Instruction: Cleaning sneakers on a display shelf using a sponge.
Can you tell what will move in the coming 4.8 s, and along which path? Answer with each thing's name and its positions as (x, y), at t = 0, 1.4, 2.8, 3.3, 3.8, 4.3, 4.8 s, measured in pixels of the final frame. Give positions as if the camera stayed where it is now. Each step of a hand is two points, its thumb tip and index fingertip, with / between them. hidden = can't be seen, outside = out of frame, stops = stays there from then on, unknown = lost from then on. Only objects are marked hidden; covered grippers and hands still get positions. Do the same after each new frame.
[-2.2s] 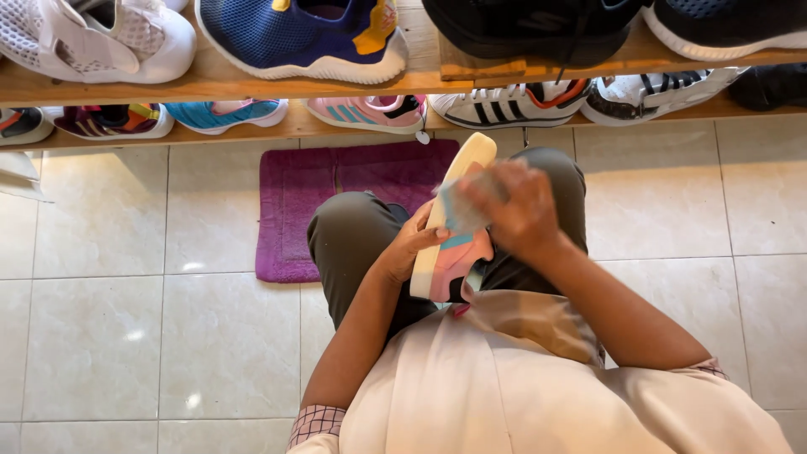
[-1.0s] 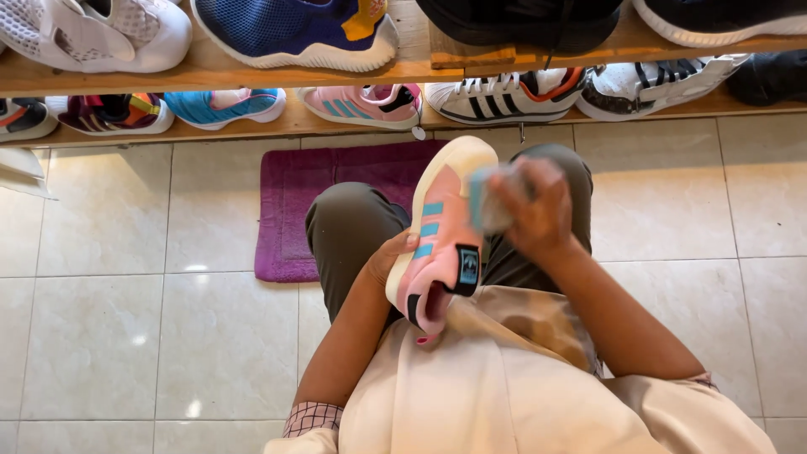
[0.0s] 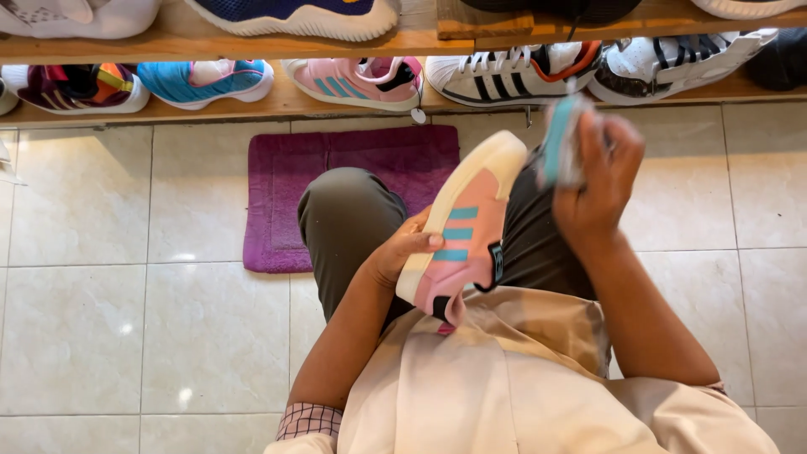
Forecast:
teal and grey sponge: (562, 141) (545, 140) (525, 153) (451, 281) (474, 302) (489, 208) (526, 197)
pink sneaker with blue stripes: (464, 230) (478, 191) (468, 182) (443, 179) (416, 171) (415, 159) (444, 153)
left hand: (440, 239)/(468, 200) (466, 226)/(433, 183) (467, 220)/(428, 180) (446, 185)/(437, 180) (395, 170)/(425, 153) (429, 183)/(432, 161) (451, 182)/(450, 162)
right hand: (575, 145)/(586, 102) (558, 158)/(541, 129) (541, 174)/(519, 141) (475, 276)/(445, 257) (485, 297)/(471, 270) (486, 225)/(513, 172) (509, 212)/(525, 162)

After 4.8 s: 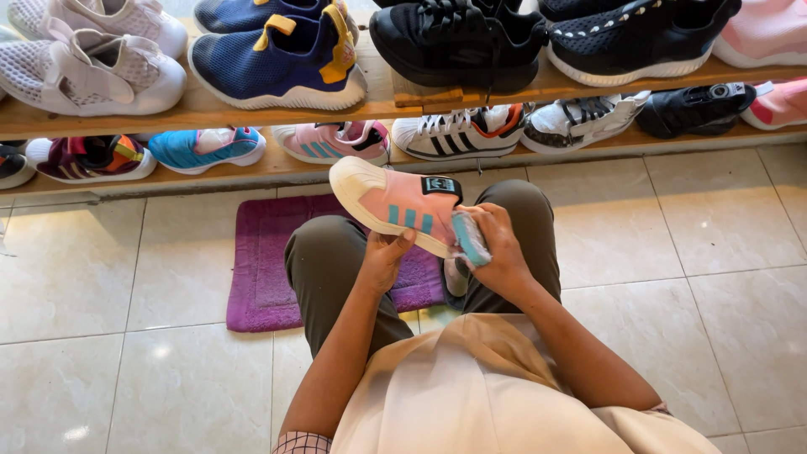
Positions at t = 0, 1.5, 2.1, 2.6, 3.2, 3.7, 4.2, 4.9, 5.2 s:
teal and grey sponge: (469, 238) (447, 192) (376, 145) (415, 153) (468, 165) (467, 160) (473, 141) (455, 181) (462, 197)
pink sneaker with blue stripes: (401, 207) (422, 141) hidden hidden hidden hidden hidden hidden hidden
pink sneaker with blue stripes and tag: (330, 141) (316, 177) (294, 166) (290, 141) (303, 146) (321, 149) stops
white sneaker with black stripes and orange collar: (456, 134) (456, 134) (456, 134) (456, 134) (456, 134) (456, 134) (442, 142) (454, 154) (442, 177)
left hand: (410, 232)/(408, 215) (333, 202)/(310, 210) (340, 193)/(308, 199) (359, 164)/(313, 185) (365, 163)/(324, 184) (438, 201)/(428, 195) (420, 194)/(418, 187) (437, 196)/(439, 191) (431, 184)/(443, 188)
right hand: (458, 252)/(464, 210) (444, 179)/(461, 168) (390, 142)/(386, 122) (388, 133)/(383, 113) (485, 176)/(486, 147) (488, 160)/(482, 138) (485, 155)/(491, 124) (469, 185)/(471, 163) (456, 211)/(470, 177)

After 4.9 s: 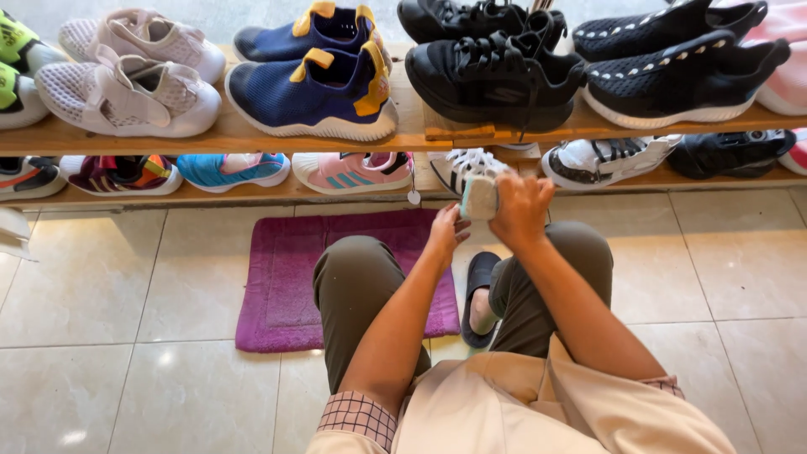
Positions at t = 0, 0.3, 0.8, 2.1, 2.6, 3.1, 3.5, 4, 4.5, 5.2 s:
teal and grey sponge: (478, 198) (485, 215) (499, 256) (455, 299) (512, 194) (480, 253) (507, 207) (492, 253) (528, 203) (502, 180)
white sneaker with black stripes and orange collar: (482, 174) (467, 196) (481, 235) (436, 253) (446, 257) (450, 263) (448, 274) (458, 290) (470, 274) (467, 275)
left hand: (457, 209)/(459, 204) (451, 198)/(463, 201) (456, 219)/(490, 225) (407, 236)/(440, 237) (365, 246)/(400, 246) (360, 251)/(397, 250) (402, 238)/(442, 241) (425, 251)/(467, 258) (459, 272)/(469, 260) (465, 274)/(463, 259)
right hand: (492, 202)/(496, 181) (478, 229)/(495, 195) (477, 277)/(495, 244) (475, 270)/(454, 268) (529, 211)/(515, 175) (497, 246)/(477, 234) (529, 221)/(515, 189) (509, 246)/(492, 230) (533, 225)/(535, 191) (514, 205)/(493, 177)

